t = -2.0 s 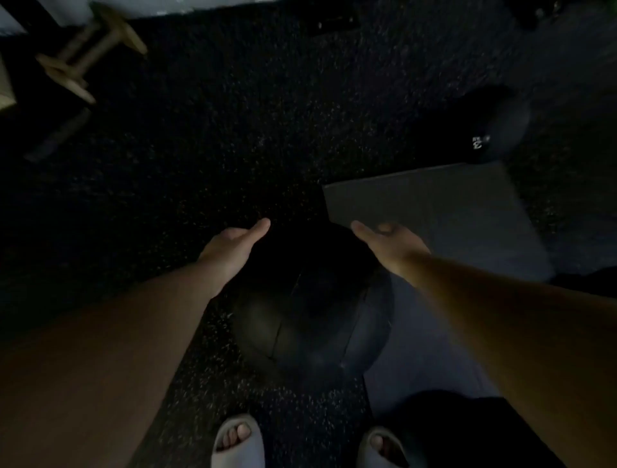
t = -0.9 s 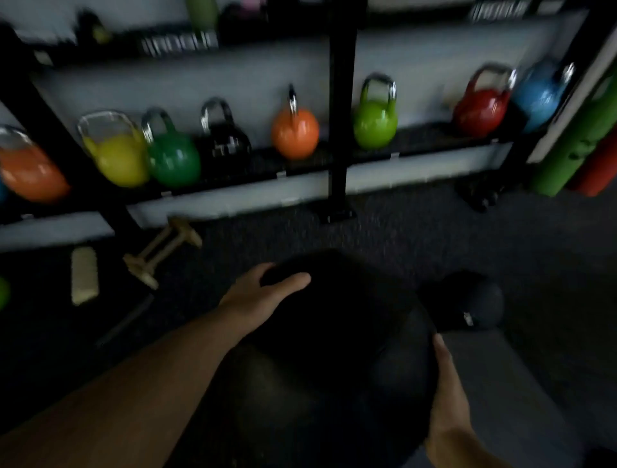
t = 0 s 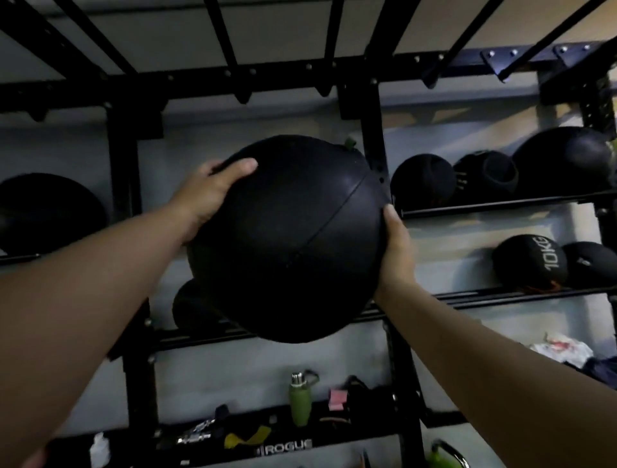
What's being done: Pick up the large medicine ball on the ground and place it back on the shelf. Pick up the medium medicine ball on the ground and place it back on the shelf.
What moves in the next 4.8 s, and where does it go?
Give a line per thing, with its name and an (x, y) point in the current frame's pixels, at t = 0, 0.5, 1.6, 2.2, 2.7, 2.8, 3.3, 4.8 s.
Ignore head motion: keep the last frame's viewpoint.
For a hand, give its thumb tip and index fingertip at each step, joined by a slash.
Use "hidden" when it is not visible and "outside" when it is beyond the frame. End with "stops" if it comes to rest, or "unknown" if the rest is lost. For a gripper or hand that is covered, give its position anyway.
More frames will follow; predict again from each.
large black medicine ball: (287, 238) (236, 188) (241, 199) (235, 198) (244, 193) stops
left hand: (254, 162)/(244, 168) (204, 146)/(193, 141) (243, 202)/(221, 174) (244, 205)/(222, 181) (282, 265)/(271, 248) (301, 286)/(289, 268) outside unknown
right hand: (374, 205)/(373, 215) (286, 167)/(302, 164) (248, 188)/(256, 172) (255, 199)/(267, 182) (306, 245)/(322, 239) (335, 271)/(353, 265) outside unknown

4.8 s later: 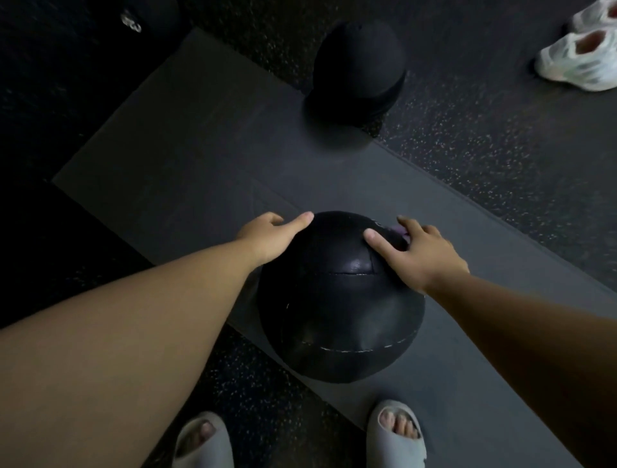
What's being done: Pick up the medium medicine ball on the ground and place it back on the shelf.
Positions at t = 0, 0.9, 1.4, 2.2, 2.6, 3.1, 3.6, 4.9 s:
medium black stitched medicine ball: (340, 296) outside hidden hidden hidden hidden hidden hidden
left hand: (315, 209)/(290, 226) outside unknown
right hand: (369, 227)/(396, 214) outside unknown

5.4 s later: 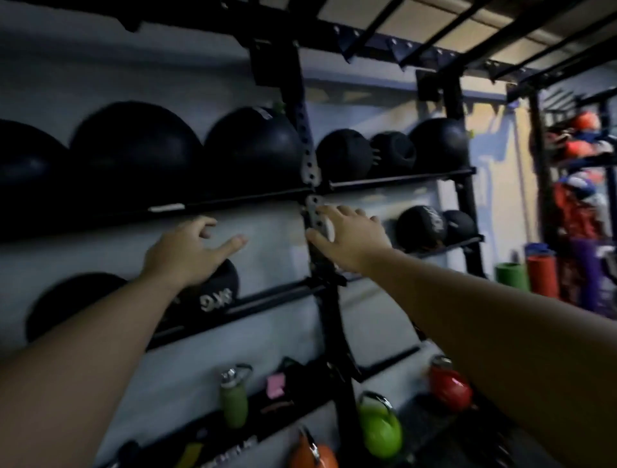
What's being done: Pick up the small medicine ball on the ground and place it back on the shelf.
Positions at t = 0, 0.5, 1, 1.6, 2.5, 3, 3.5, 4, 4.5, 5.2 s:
small black 3 kg medicine ball: hidden outside outside outside outside outside outside (476, 283) (412, 215) (389, 240)
left hand: (249, 233)/(220, 226) outside/(540, 385) outside outside outside outside outside (462, 269)/(443, 280) (405, 198)/(382, 202) (383, 228)/(367, 231)
right hand: (308, 231)/(320, 210) outside outside outside outside outside outside (472, 273)/(465, 268) (414, 200)/(412, 195) (387, 228)/(386, 222)

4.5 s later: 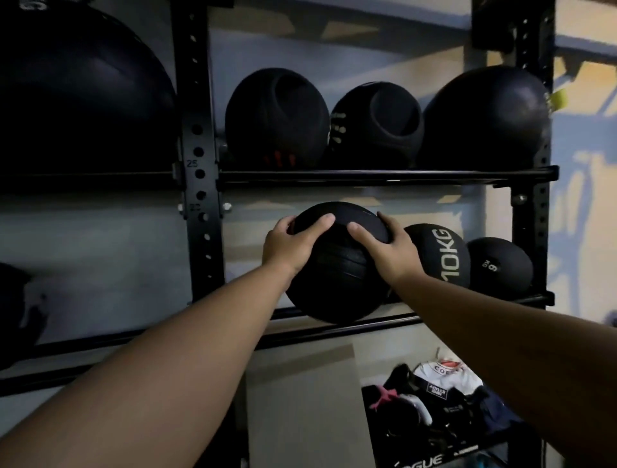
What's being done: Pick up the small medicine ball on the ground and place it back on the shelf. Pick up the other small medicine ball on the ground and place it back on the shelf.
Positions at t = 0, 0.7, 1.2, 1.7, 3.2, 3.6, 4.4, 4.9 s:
small black 3 kg medicine ball: (338, 262) (348, 286) (360, 288) stops
left hand: (331, 217)/(306, 218) (344, 260)/(326, 259) (362, 268)/(346, 257) (359, 311)/(343, 290) unknown
right hand: (348, 227)/(374, 211) (351, 261)/(357, 249) (373, 268)/(374, 255) (384, 311)/(394, 289) unknown

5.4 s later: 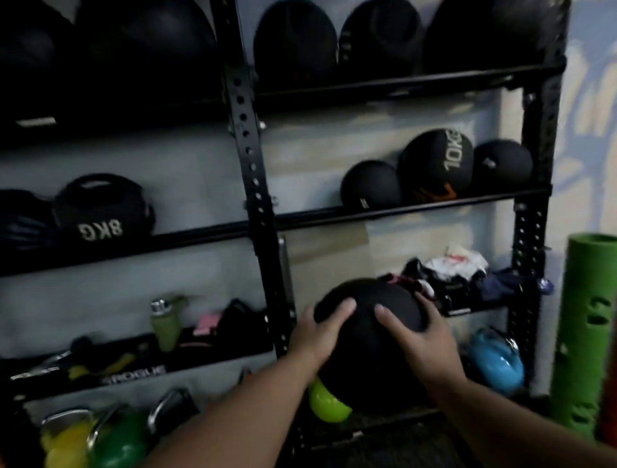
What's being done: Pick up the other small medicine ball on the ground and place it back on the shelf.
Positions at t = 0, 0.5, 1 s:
small plain black medicine ball: (372, 345) (310, 145) (301, 175)
left hand: (349, 293)/(338, 299) (296, 135)/(285, 146) (305, 174)/(306, 169)
right hand: (373, 302)/(402, 287) (313, 137)/(338, 127) (311, 173)/(310, 165)

